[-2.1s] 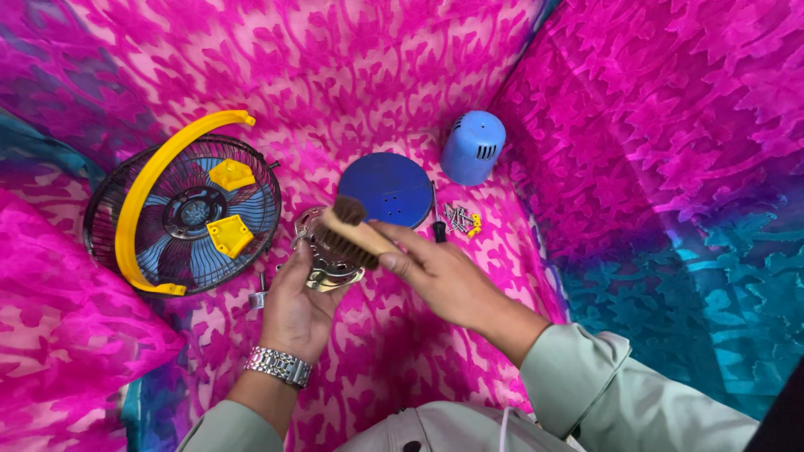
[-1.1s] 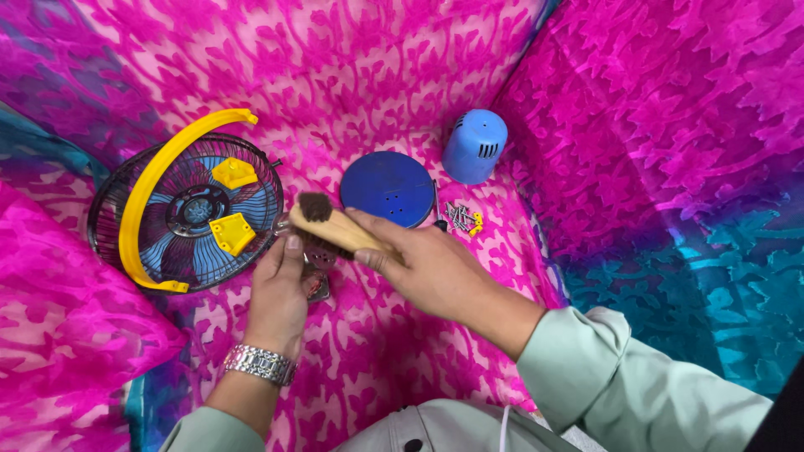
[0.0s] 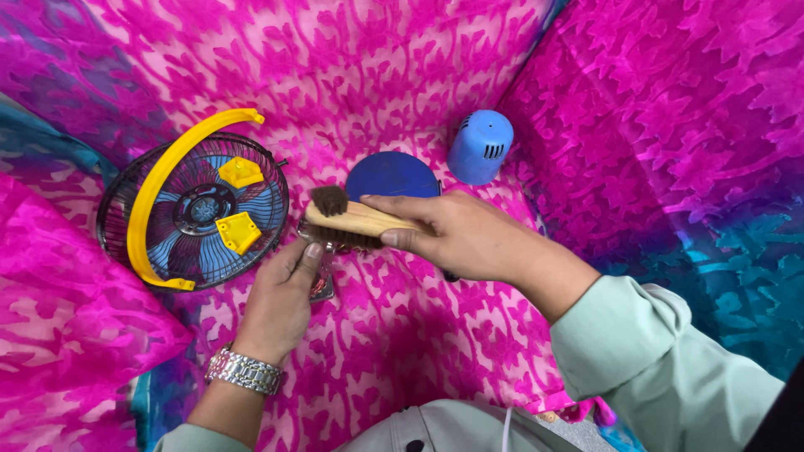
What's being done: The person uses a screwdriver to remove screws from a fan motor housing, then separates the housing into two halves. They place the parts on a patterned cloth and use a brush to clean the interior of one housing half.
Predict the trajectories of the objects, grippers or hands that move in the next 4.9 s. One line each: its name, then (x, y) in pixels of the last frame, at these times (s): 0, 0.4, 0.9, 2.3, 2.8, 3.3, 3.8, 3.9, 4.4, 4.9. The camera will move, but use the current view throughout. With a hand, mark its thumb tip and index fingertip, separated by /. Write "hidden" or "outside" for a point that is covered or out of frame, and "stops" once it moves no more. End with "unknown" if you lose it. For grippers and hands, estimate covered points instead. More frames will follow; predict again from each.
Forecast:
wooden brush with brown bristles: (367, 221) (380, 216) (373, 225) (378, 194) (371, 198) (383, 207) (390, 210) (391, 210) (384, 215) (403, 214)
perforated metal motor housing half: (317, 237) (316, 223) (322, 236) (329, 227) (318, 229) (332, 238) (325, 243) (329, 245) (328, 249) (330, 241)
left hand: (318, 246)/(330, 239) (318, 236)/(328, 234) (334, 248)/(338, 246) (335, 249)/(344, 236) (323, 251)/(333, 242) (345, 267)/(349, 239) (345, 257)/(332, 241) (354, 255)/(342, 243) (348, 256)/(343, 256) (349, 243)/(339, 249)
right hand: (385, 242)/(361, 199) (399, 238)/(378, 192) (395, 247)/(372, 197) (383, 209)/(376, 173) (388, 218)/(372, 180) (402, 227)/(387, 198) (409, 232)/(395, 196) (409, 234)/(393, 197) (403, 237)/(385, 201) (424, 238)/(401, 195)

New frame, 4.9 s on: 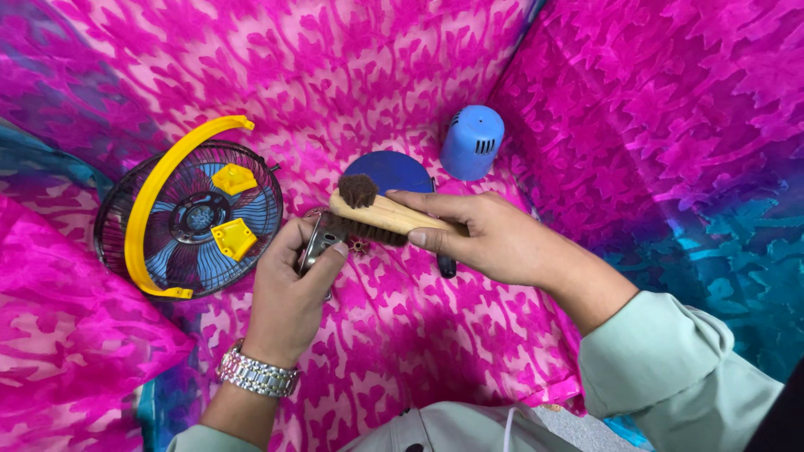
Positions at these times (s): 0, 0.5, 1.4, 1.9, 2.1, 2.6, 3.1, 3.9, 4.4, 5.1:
wooden brush with brown bristles: (392, 216) (383, 218) (356, 223) (342, 237) (330, 239) (340, 256) (338, 243) (355, 225) (354, 225) (332, 220)
perforated metal motor housing half: (322, 245) (311, 245) (290, 256) (268, 262) (267, 270) (256, 262) (255, 255) (276, 257) (273, 244) (264, 250)
left hand: (341, 246)/(331, 253) (332, 246)/(317, 254) (316, 260)/(299, 261) (288, 268)/(281, 264) (292, 276)/(278, 279) (276, 273)/(269, 271) (265, 269)/(264, 264) (270, 278)/(271, 273) (266, 265)/(264, 261) (260, 266)/(255, 262)
right hand: (413, 239)/(389, 196) (406, 233)/(386, 194) (380, 246)/(360, 202) (358, 265)/(341, 204) (355, 273)/(339, 211) (351, 285)/(344, 222) (345, 274)/(346, 214) (367, 248)/(359, 211) (365, 245)/(356, 201) (352, 249)/(343, 204)

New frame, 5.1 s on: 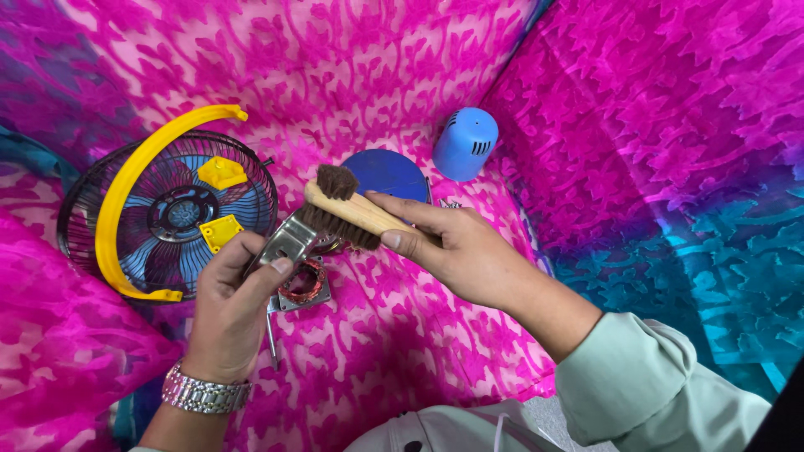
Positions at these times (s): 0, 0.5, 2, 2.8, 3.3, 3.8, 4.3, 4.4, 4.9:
wooden brush with brown bristles: (366, 215) (362, 210) (369, 211) (387, 205) (374, 165) (345, 209) (337, 219) (329, 211) (320, 212)
perforated metal motor housing half: (285, 246) (277, 237) (283, 239) (287, 223) (331, 236) (258, 225) (265, 236) (272, 235) (264, 231)
left hand: (281, 263)/(276, 260) (273, 252)/(268, 253) (269, 258)/(264, 257) (227, 229)/(276, 198) (285, 254)/(321, 219) (292, 226)/(286, 216) (294, 240)/(295, 235) (302, 238)/(298, 239) (293, 236)/(290, 233)
right hand: (389, 244)/(373, 199) (384, 239)/(368, 191) (386, 234)/(368, 195) (365, 228)/(362, 238) (350, 212)/(347, 197) (370, 231)/(350, 171) (374, 246)/(342, 190) (360, 241)/(332, 181) (354, 248)/(329, 185)

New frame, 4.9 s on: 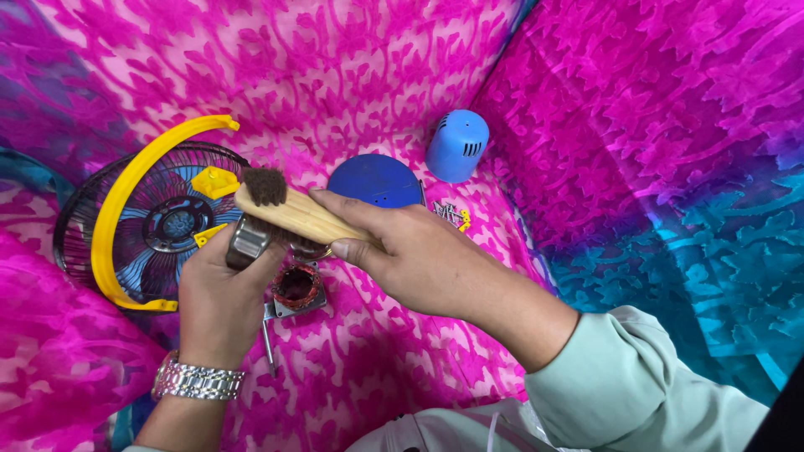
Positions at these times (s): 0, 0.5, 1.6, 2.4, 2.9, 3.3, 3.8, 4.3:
wooden brush with brown bristles: (305, 217) (306, 232) (331, 208) (343, 195) (328, 201) (333, 213) (337, 223) (338, 221)
perforated metal motor housing half: (253, 239) (249, 249) (256, 237) (260, 230) (230, 230) (233, 236) (241, 239) (266, 230)
left hand: (282, 243)/(279, 239) (282, 240)/(282, 229) (289, 244)/(286, 229) (230, 205)/(260, 196) (204, 200)/(230, 195) (210, 201)/(232, 199) (219, 209)/(237, 205) (227, 210)/(254, 208)
right hand: (340, 252)/(314, 191) (355, 261)/(320, 200) (364, 236)/(348, 185) (362, 219)/(348, 179) (352, 226)/(332, 186) (361, 232)/(339, 198) (370, 238)/(339, 212) (353, 253)/(341, 190)

